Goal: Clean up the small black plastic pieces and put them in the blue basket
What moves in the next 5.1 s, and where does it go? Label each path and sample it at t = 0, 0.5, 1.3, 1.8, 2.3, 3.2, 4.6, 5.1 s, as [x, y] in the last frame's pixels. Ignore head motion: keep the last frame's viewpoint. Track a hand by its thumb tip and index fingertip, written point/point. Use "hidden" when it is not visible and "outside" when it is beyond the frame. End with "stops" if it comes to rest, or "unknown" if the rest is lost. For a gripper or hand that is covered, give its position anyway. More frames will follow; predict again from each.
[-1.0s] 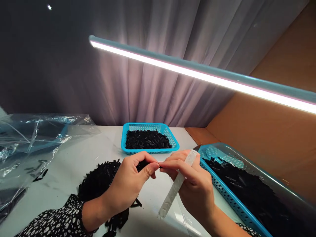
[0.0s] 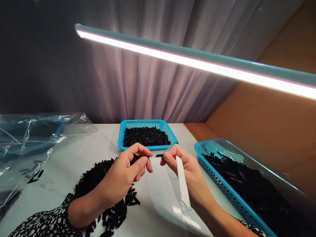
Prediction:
white-handled craft knife: [181, 178] [180, 183] [189, 162] [177, 188] [180, 189] [212, 188] [180, 200] [175, 202]
small black plastic piece: hidden [154, 160] [148, 157] [151, 162] [153, 163] [152, 166] [147, 164] [148, 164]
left hand: [149, 157]/[151, 158] [153, 159]/[155, 164] [150, 154]/[153, 156] [154, 159]/[147, 161] [155, 159]/[149, 163] [153, 160]/[150, 166] [144, 163]/[147, 168] [144, 165]/[146, 168]
right hand: [162, 151]/[166, 166] [159, 155]/[162, 170] [166, 155]/[169, 164] [154, 164]/[152, 165] [155, 165]/[154, 167] [178, 151]/[159, 158] [164, 182]/[157, 185] [164, 184]/[153, 185]

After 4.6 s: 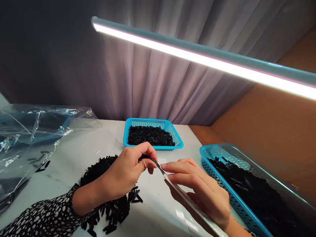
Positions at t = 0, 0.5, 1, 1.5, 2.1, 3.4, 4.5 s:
white-handled craft knife: [190, 201] [183, 202] [183, 199] [188, 200] [178, 200] [193, 169] [203, 152]
handful of black plastic pieces: [143, 158] [144, 158] [144, 160] [143, 159] [144, 159] [141, 158] [144, 168]
small black plastic piece: [155, 162] [155, 162] [159, 165] [157, 163] [157, 162] [159, 158] [177, 151]
left hand: [152, 161]/[155, 166] [151, 162]/[154, 166] [157, 162]/[157, 166] [156, 160]/[155, 165] [156, 159]/[156, 165] [162, 156]/[150, 163] [159, 155]/[162, 159]
right hand: [173, 181]/[166, 184] [172, 183]/[162, 183] [175, 177]/[163, 179] [177, 183]/[167, 188] [173, 180]/[160, 180] [159, 160]/[156, 160] [180, 153]/[183, 159]

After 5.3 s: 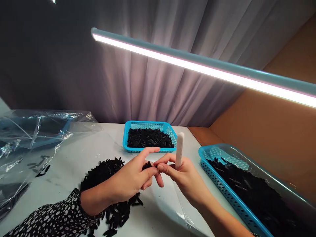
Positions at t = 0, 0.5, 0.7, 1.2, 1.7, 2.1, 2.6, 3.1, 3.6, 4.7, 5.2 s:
white-handled craft knife: [179, 154] [178, 151] [180, 151] [184, 151] [186, 151] [190, 167] [186, 175] [207, 175] [203, 175] [195, 192] [197, 198]
pink thread snips: [186, 177] [186, 177] [186, 177] [186, 177] [186, 177] [186, 177] [186, 169] [182, 181] [181, 180] [180, 184] [180, 185]
handful of black plastic pieces: [147, 167] [143, 175] [142, 174] [142, 175] [143, 161] [145, 162] [146, 166] [144, 167] [144, 165] [143, 168] [144, 170]
small black plastic piece: hidden [158, 163] [157, 164] [156, 163] [160, 160] [161, 163] [162, 167] [162, 170] [161, 166] [161, 171] [161, 172]
left hand: [161, 165]/[160, 151] [155, 158]/[161, 146] [154, 156]/[160, 145] [155, 158]/[161, 147] [159, 155]/[159, 158] [163, 160]/[157, 164] [164, 165]/[164, 161] [167, 168]/[163, 167] [166, 164]/[162, 164] [166, 169]/[162, 167] [165, 170]/[162, 168]
right hand: [157, 162]/[157, 170] [162, 157]/[165, 172] [162, 159]/[166, 172] [161, 160]/[156, 164] [164, 156]/[166, 171] [177, 165]/[178, 176] [187, 174]/[180, 168] [172, 185]/[172, 176] [170, 179]/[169, 170] [169, 181]/[165, 176] [170, 182]/[164, 177]

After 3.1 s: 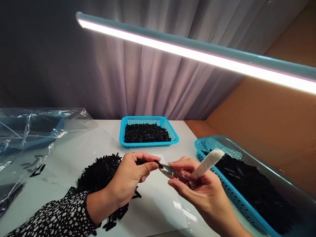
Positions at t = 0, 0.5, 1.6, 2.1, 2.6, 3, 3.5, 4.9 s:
white-handled craft knife: [202, 167] [199, 167] [191, 184] [193, 189] [186, 159] [173, 161] [195, 168] [175, 165]
pink thread snips: [177, 174] [176, 174] [175, 178] [175, 178] [181, 161] [173, 167] hidden hidden
handful of black plastic pieces: [140, 162] [140, 160] [140, 164] [140, 165] [141, 163] [140, 159] [146, 166] [145, 169]
small black plastic piece: [159, 164] [158, 161] [157, 166] [157, 166] [159, 164] [155, 160] [165, 166] hidden
left hand: [163, 162]/[159, 161] [162, 159]/[158, 159] [162, 163]/[158, 162] [161, 164]/[159, 163] [162, 163]/[160, 161] [157, 159]/[156, 158] [164, 166]/[166, 163] [154, 157]/[157, 154]
right hand: [168, 179]/[168, 169] [166, 173]/[165, 164] [165, 175]/[161, 170] [166, 176]/[160, 171] [173, 160]/[171, 157] [167, 164]/[173, 169] [166, 169]/[164, 168] [158, 165]/[158, 164]

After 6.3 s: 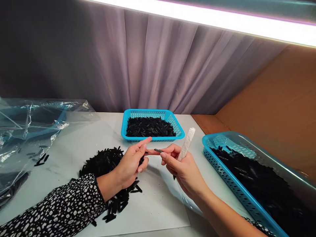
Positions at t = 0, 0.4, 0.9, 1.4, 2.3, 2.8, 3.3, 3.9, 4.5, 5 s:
white-handled craft knife: [184, 149] [180, 148] [186, 155] [188, 152] [188, 149] [185, 149] [188, 149] [186, 148] [176, 156] [188, 148]
small bunch of black plastic pieces: [168, 155] [167, 161] [173, 160] [175, 159] [175, 154] [174, 157] [178, 157] [176, 163] [172, 162] [177, 157]
left hand: [149, 141]/[151, 138] [150, 142]/[153, 136] [145, 141]/[153, 146] [148, 146]/[156, 151] [154, 148]/[156, 149] [157, 149]/[152, 154] [150, 156]/[151, 154] [152, 162]/[156, 153] [152, 161]/[155, 139] [153, 148]/[157, 148]
right hand: [160, 153]/[162, 157] [165, 156]/[166, 155] [157, 154]/[154, 155] [159, 152]/[158, 156] [166, 147]/[171, 159] [161, 150]/[159, 150] [165, 148]/[163, 155] [167, 144]/[172, 157] [154, 156]/[147, 157] [163, 147]/[162, 156]

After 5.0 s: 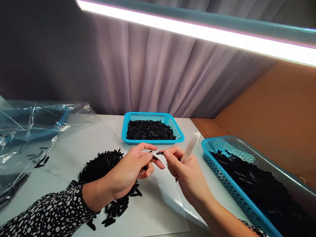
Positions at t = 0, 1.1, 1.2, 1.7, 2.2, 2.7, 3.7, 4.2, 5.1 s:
white-handled craft knife: [188, 151] [186, 151] [186, 151] [187, 151] [189, 155] [192, 155] [192, 152] [182, 157] [196, 158]
handful of black plastic pieces: [145, 167] [143, 165] [142, 165] [142, 168] [144, 159] [143, 159] [140, 162] [149, 161] [143, 167]
small bunch of black plastic pieces: [178, 160] [175, 157] [175, 158] [176, 157] [177, 160] [179, 161] [178, 158] [172, 164] [180, 161]
left hand: [154, 151]/[158, 151] [156, 148]/[152, 154] [154, 146]/[150, 155] [154, 148]/[154, 158] [159, 153]/[155, 165] [156, 150]/[155, 163] [149, 149]/[153, 153] [159, 153]/[161, 144] [152, 151]/[153, 160]
right hand: [164, 150]/[162, 159] [163, 151]/[162, 158] [164, 150]/[164, 158] [164, 150]/[161, 158] [163, 154]/[159, 161] [164, 154]/[160, 160] [163, 153]/[161, 151] [157, 160]/[153, 159] [164, 155]/[160, 155]

